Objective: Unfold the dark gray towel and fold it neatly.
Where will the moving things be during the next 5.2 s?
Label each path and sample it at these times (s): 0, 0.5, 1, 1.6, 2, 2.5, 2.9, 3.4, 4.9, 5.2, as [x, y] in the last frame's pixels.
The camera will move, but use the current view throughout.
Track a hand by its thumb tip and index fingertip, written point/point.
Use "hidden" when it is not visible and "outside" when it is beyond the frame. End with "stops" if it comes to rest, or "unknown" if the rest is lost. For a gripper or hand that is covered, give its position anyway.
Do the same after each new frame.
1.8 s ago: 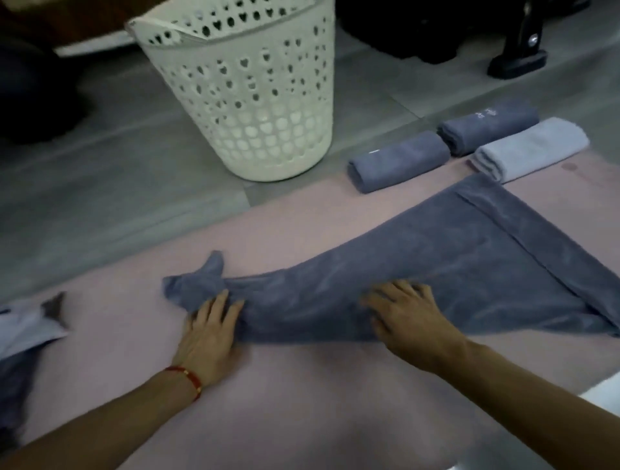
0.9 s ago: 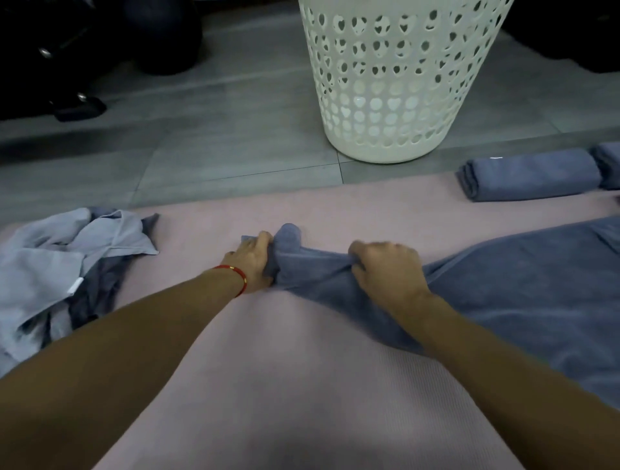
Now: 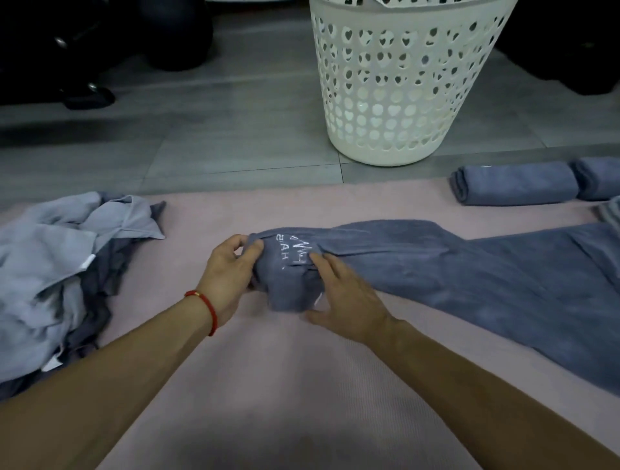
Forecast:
dark gray towel with CHARS logo: [455, 271] [410, 298] [371, 338] [331, 332] [315, 336] [341, 330] [351, 322] [374, 314] [387, 311] [379, 314]
left hand: [261, 242]/[265, 248] [219, 301]/[216, 264] [240, 413]/[222, 410] [181, 426]/[163, 435] [127, 415]/[122, 409] [123, 413]/[108, 415] [274, 349]/[281, 315] [394, 408]/[388, 403] [494, 438]/[506, 392] [483, 409]/[488, 358]
right hand: [302, 312]/[315, 253] [289, 343]/[280, 337] [260, 272]/[262, 269] [221, 224]/[228, 215] [188, 217]/[196, 215] [227, 333]/[211, 309] [388, 312]/[385, 289] [456, 405]/[458, 391] outside [531, 338]/[534, 313]

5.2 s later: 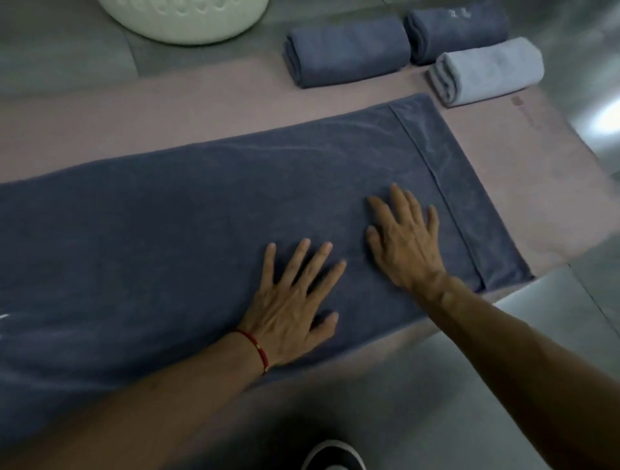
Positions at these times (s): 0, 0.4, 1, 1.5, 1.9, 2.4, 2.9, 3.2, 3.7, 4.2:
dark gray towel with CHARS logo: [223, 247] [236, 263] [239, 259] [220, 267] [188, 275] [154, 288] [213, 270] [258, 257] [334, 246] [363, 229]
left hand: [333, 311]/[335, 260] [184, 197]/[165, 163] outside outside outside outside outside outside [225, 115]/[217, 123] [420, 66]/[423, 65]
right hand: [372, 227]/[375, 200] [248, 194]/[254, 158] [192, 277]/[191, 238] [167, 279]/[172, 228] [151, 298]/[146, 237] outside [69, 358]/[69, 365] [190, 326]/[181, 339] [418, 283]/[410, 282] [538, 265]/[529, 264]

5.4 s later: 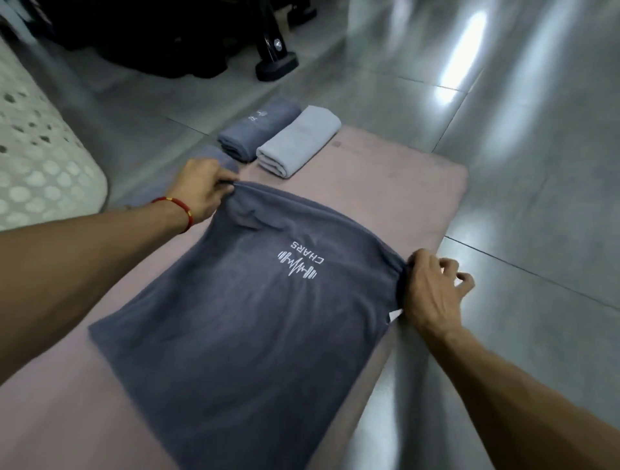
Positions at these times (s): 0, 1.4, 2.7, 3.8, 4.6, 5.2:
dark gray towel with CHARS logo: [257, 320] outside outside outside outside outside
right hand: [426, 282]/[415, 273] outside outside outside outside [237, 379]/[227, 383]

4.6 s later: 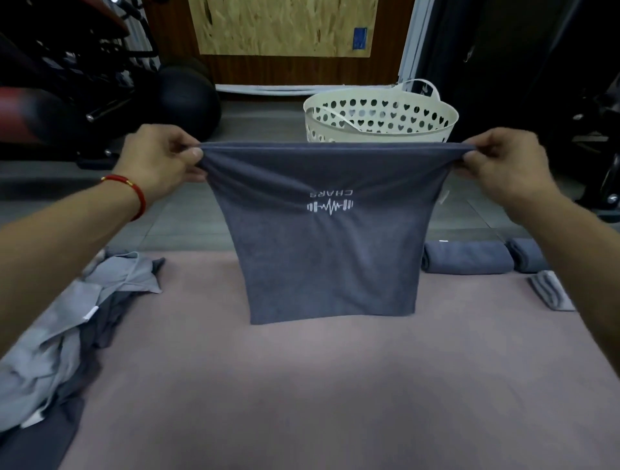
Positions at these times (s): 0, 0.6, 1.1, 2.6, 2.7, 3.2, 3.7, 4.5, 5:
dark gray towel with CHARS logo: [331, 228] [332, 343] [334, 355] [343, 395] [343, 395] [339, 373] [337, 376] [337, 372] [334, 369]
left hand: [197, 151]/[200, 148] [233, 419]/[234, 410] [224, 449]/[225, 423] [256, 337]/[250, 342] [261, 319]/[252, 327] [260, 266]/[257, 268] [263, 274]/[262, 278] [252, 392]/[253, 362] outside/[230, 440]
right hand: [466, 158]/[460, 147] [448, 405]/[438, 400] [441, 422]/[446, 402] [398, 315]/[410, 311] [395, 300]/[411, 308] [405, 260]/[407, 263] [397, 271]/[400, 279] [409, 344]/[419, 336] [440, 435]/[450, 442]

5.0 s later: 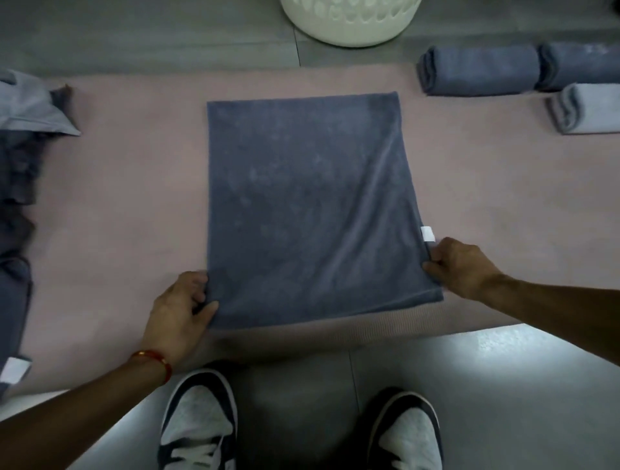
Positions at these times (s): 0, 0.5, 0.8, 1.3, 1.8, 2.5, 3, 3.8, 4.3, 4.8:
dark gray towel with CHARS logo: [315, 208] [315, 208] [314, 209] [313, 208] [314, 201] [315, 196] [312, 194] [310, 191] stops
left hand: [212, 307]/[207, 282] [211, 305]/[205, 282] [211, 304]/[217, 281] [237, 328]/[236, 300] [213, 292]/[224, 290] [207, 154]/[202, 153] [205, 142]/[201, 143] [269, 227]/[266, 195] [284, 217]/[284, 184] [284, 217]/[284, 184]
right hand: [423, 261]/[432, 265] [437, 286]/[444, 282] [418, 307]/[417, 282] [424, 281]/[419, 270] [441, 272]/[426, 275] [417, 140]/[415, 141] [407, 135]/[413, 139] [384, 188]/[393, 155] [389, 176]/[405, 176] [396, 165]/[403, 168]

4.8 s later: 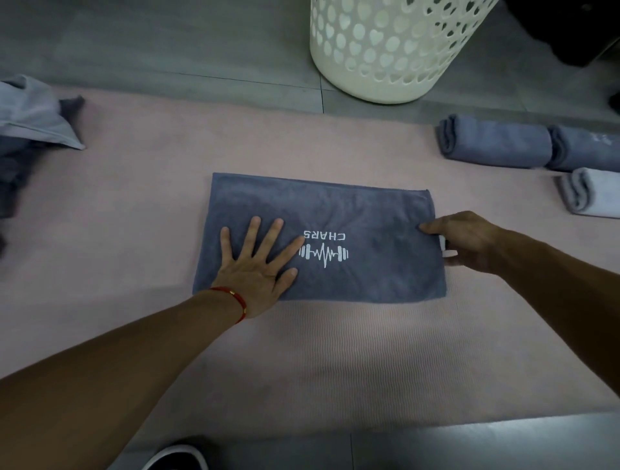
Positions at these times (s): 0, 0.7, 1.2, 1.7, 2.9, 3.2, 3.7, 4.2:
dark gray towel with CHARS logo: [320, 239] [265, 234] [267, 235] [272, 239] [388, 298] [386, 296] [391, 306] [381, 312]
left hand: [294, 267]/[297, 232] [207, 234]/[217, 247] [212, 264]/[204, 258] [223, 265]/[204, 249] [376, 325]/[386, 294] [356, 358]/[375, 313] [342, 320]/[356, 326] [330, 276]/[323, 267]
right hand: [417, 227]/[422, 229] [218, 215]/[238, 206] [301, 208]/[318, 180] [300, 212]/[317, 211] [406, 318]/[409, 270] [418, 374]/[410, 315] [444, 356]/[432, 340] [445, 311]/[451, 314]

